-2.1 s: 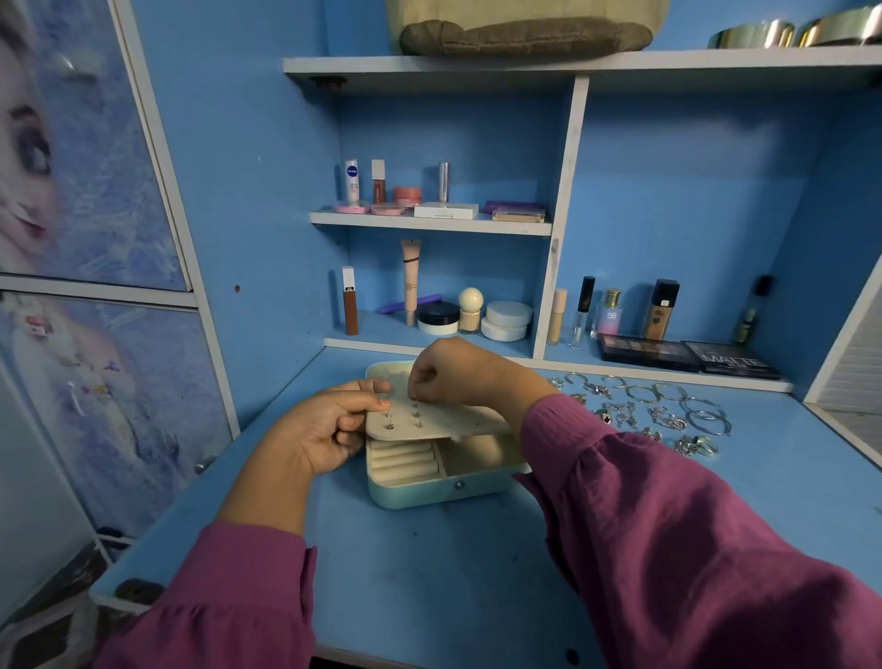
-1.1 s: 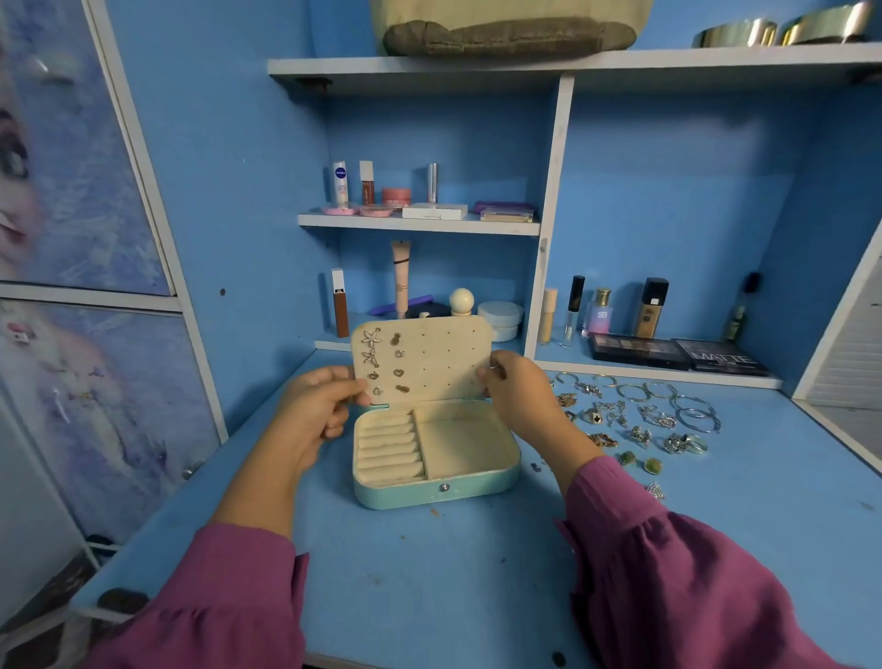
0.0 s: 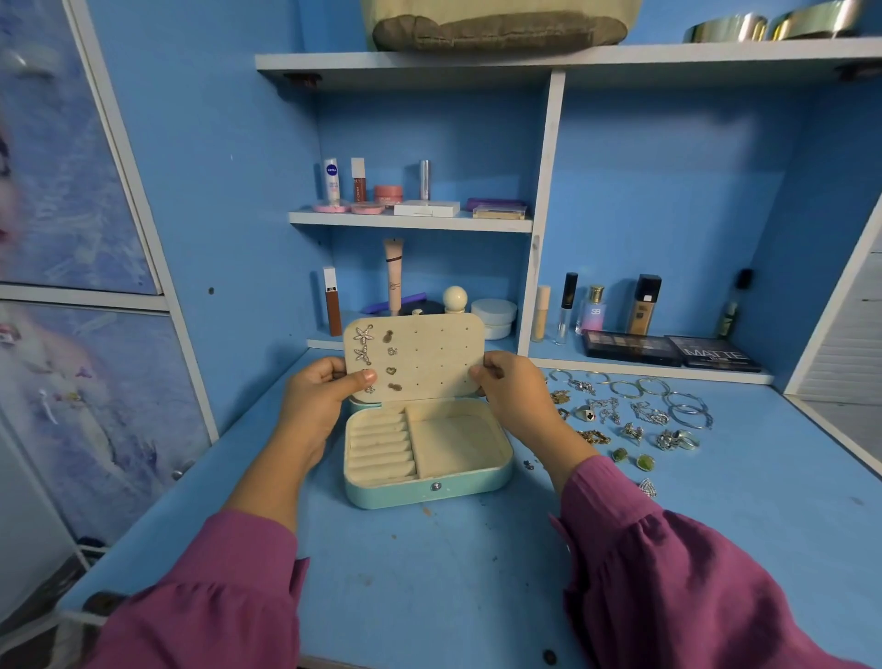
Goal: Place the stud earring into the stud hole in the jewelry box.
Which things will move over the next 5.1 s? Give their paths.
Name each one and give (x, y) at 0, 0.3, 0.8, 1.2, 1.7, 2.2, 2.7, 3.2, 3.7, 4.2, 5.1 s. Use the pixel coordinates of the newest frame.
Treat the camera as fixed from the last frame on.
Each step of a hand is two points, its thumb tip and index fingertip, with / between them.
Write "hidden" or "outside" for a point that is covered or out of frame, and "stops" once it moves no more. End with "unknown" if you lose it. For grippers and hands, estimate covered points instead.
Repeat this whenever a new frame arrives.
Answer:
butterfly stud earring: (558, 455) (558, 455) (558, 455) (558, 455) (558, 455) (558, 455) (558, 455) (560, 456) (540, 409) (476, 364) (412, 346)
left hand: (374, 374)/(369, 366) (373, 374)/(372, 355) (369, 376)/(372, 369) (366, 376)/(376, 369) (363, 381)/(369, 373) (353, 377)/(364, 374) (355, 371)/(365, 366) stops
right hand: (475, 365)/(473, 382) (479, 365)/(477, 386) (481, 370)/(478, 355) (481, 370)/(478, 358) (483, 373)/(478, 355) (484, 374)/(480, 356) (533, 407)/(529, 407) (561, 447)/(567, 449) (543, 422)/(561, 430) (481, 357)/(483, 369) (423, 322)/(436, 322)

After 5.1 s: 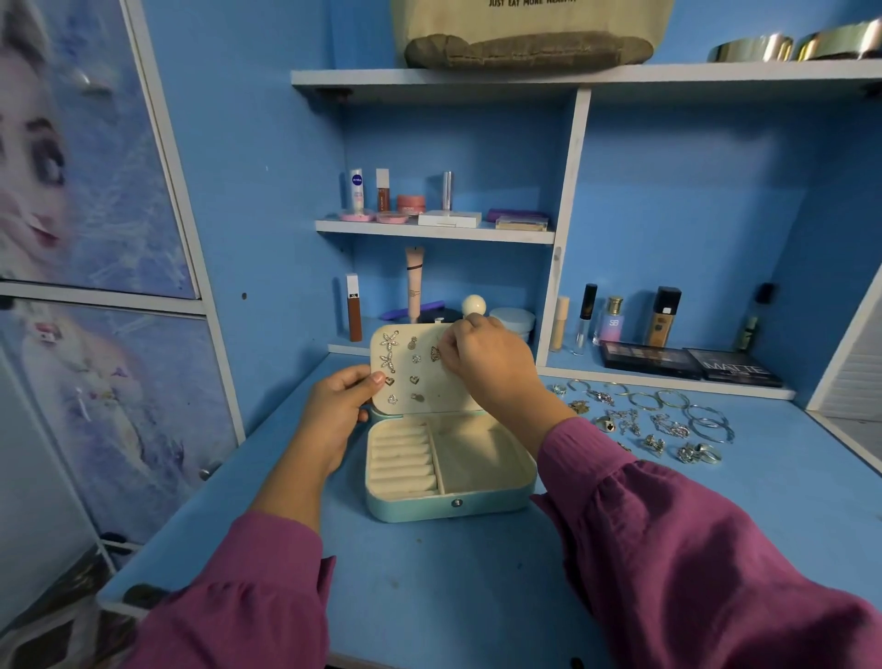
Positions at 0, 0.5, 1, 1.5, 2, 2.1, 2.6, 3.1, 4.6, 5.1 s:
mint green jewelry box with hinged earring panel: (444, 421) (444, 422) (441, 416) (448, 440) (448, 443) (448, 444) (454, 438) (453, 438) (451, 446) (451, 446)
left hand: (379, 376)/(390, 373) (380, 373)/(388, 366) (377, 365)/(377, 345) (428, 387)/(433, 369) (443, 427)/(442, 409) (443, 431)/(440, 412) (441, 438)/(441, 423) stops
right hand: (448, 330)/(459, 331) (442, 331)/(449, 307) (444, 338)/(452, 327) (455, 400)/(464, 395) (462, 427)/(462, 421) (465, 434)/(462, 426) (548, 459)/(545, 459) (553, 466)/(550, 466) (443, 421)/(447, 419) (449, 420)/(442, 421)

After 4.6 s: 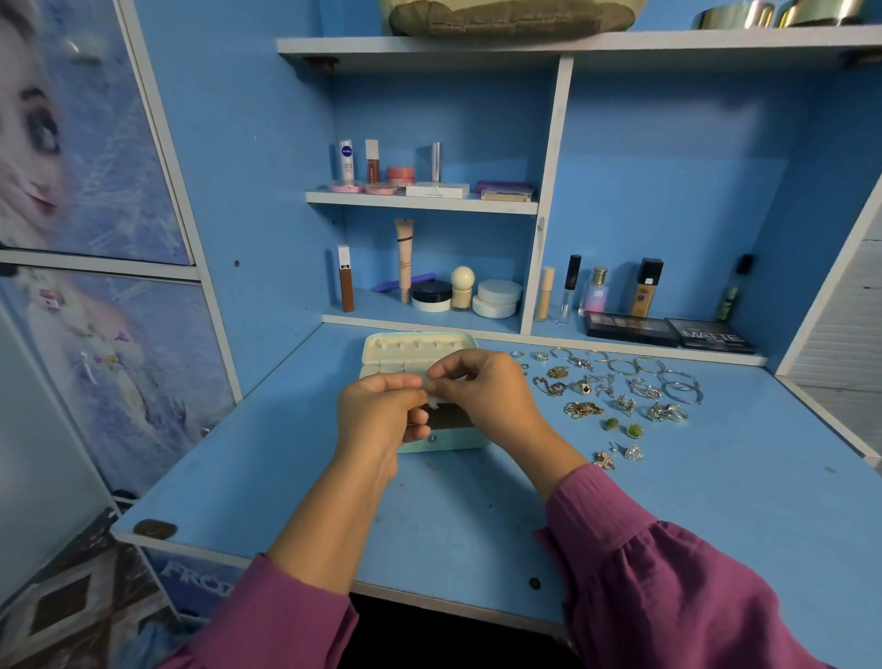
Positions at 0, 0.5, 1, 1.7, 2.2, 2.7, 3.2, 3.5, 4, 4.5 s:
mint green jewelry box with hinged earring panel: (433, 403) (432, 403) (432, 402) (432, 402) (431, 394) (435, 392) (428, 387) (426, 375) stops
left hand: (424, 394)/(422, 380) (423, 396)/(421, 383) (422, 398)/(421, 382) (422, 399)/(421, 383) (422, 393)/(420, 381) (378, 357)/(386, 346) (367, 357)/(374, 350) (366, 342)/(367, 330) (360, 354)/(364, 342) (359, 354)/(364, 343)
right hand: (425, 380)/(428, 377) (431, 380)/(425, 380) (434, 381)/(423, 383) (434, 382)/(429, 387) (466, 375)/(442, 373) (496, 363)/(486, 361) (494, 354)/(486, 346) (487, 374)/(489, 363) (496, 380)/(492, 378) (586, 428)/(579, 420)

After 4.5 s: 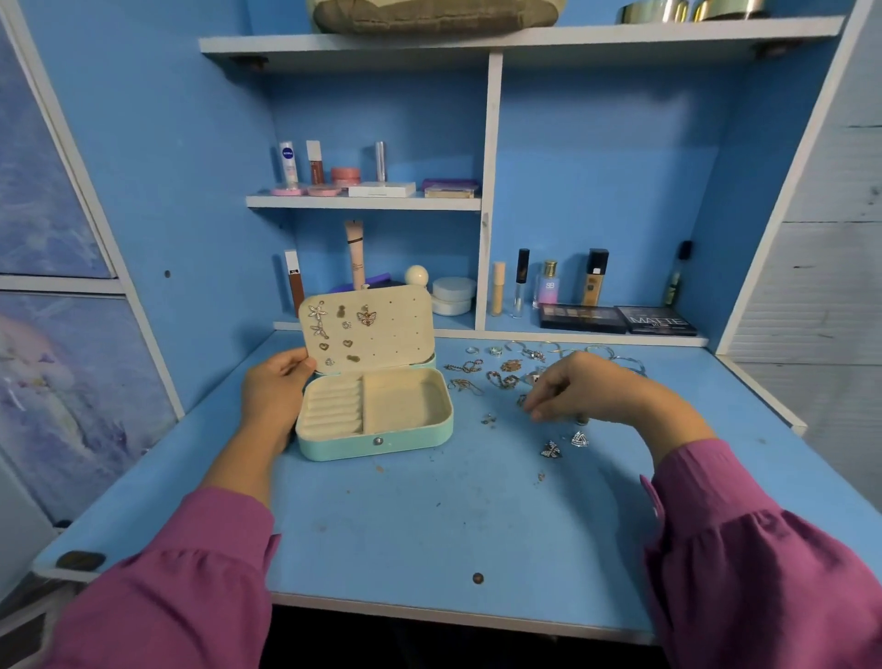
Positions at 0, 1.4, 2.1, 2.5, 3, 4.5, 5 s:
silver stud earring: (551, 450) (551, 450) (540, 452) (490, 393) (419, 331) (393, 315) (392, 311)
right hand: (534, 419)/(527, 411) (527, 405)/(508, 398) (538, 455)/(535, 447) (491, 392)/(499, 390) (417, 329)/(422, 325) (398, 310)/(397, 307) (396, 308)/(400, 301)

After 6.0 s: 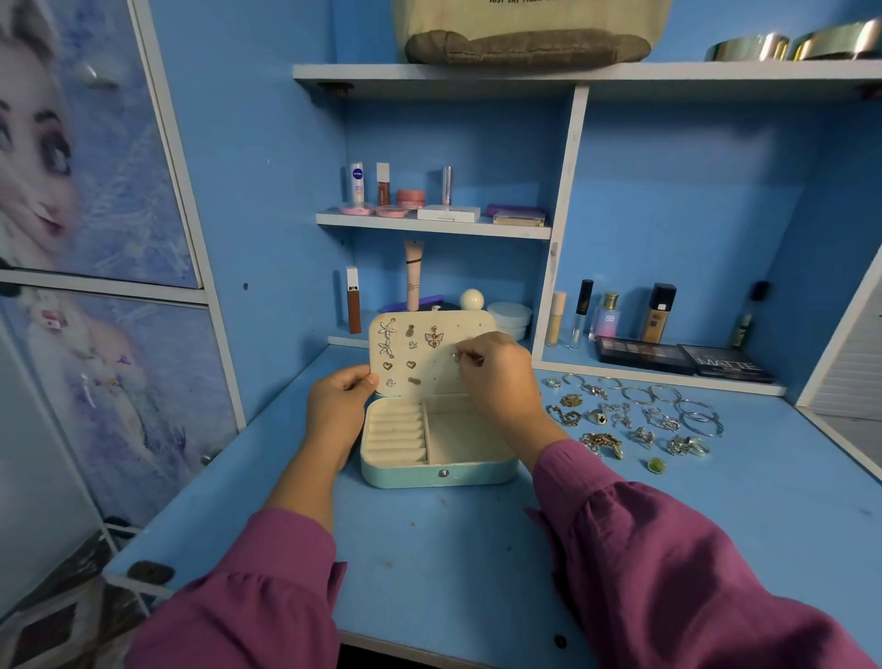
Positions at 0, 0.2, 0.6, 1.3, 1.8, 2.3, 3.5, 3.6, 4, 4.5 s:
silver stud earring: (458, 356) (458, 392) (457, 392) (467, 341) (467, 343) (459, 342) (465, 353) (463, 354) (459, 347) (455, 339)
right hand: (475, 356)/(459, 349) (468, 354)/(458, 351) (464, 391)/(456, 386) (470, 342)/(467, 343) (472, 333)/(468, 337) (461, 336)/(466, 331) (472, 341)/(464, 336) (473, 342)/(465, 337) (469, 336)/(478, 320) (471, 324)/(468, 301)

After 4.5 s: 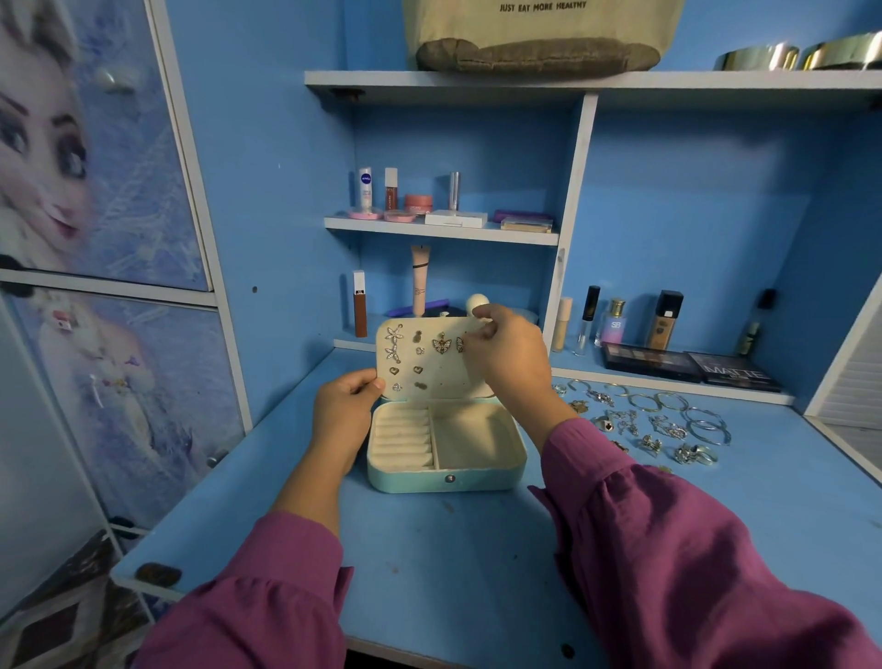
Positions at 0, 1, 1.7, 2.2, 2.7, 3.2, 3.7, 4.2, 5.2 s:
mint green jewelry box with hinged earring panel: (444, 404) (443, 408) (444, 423) (451, 423) (443, 420) (451, 420) (450, 421) (454, 420) (457, 425)
left hand: (377, 381)/(384, 370) (379, 381)/(388, 371) (391, 405)/(393, 387) (382, 399)/(397, 384) (557, 437)/(557, 452) (550, 472)/(550, 474) (544, 482)/(543, 472) (530, 471)/(536, 465) (477, 392)/(480, 405)
right hand: (478, 329)/(475, 306) (488, 321)/(487, 332) (501, 403)/(488, 393) (507, 399)/(500, 383) (505, 398)/(509, 384) (504, 399)/(503, 383) (506, 394)/(506, 381) (506, 398)/(500, 388) (507, 397)/(510, 385)

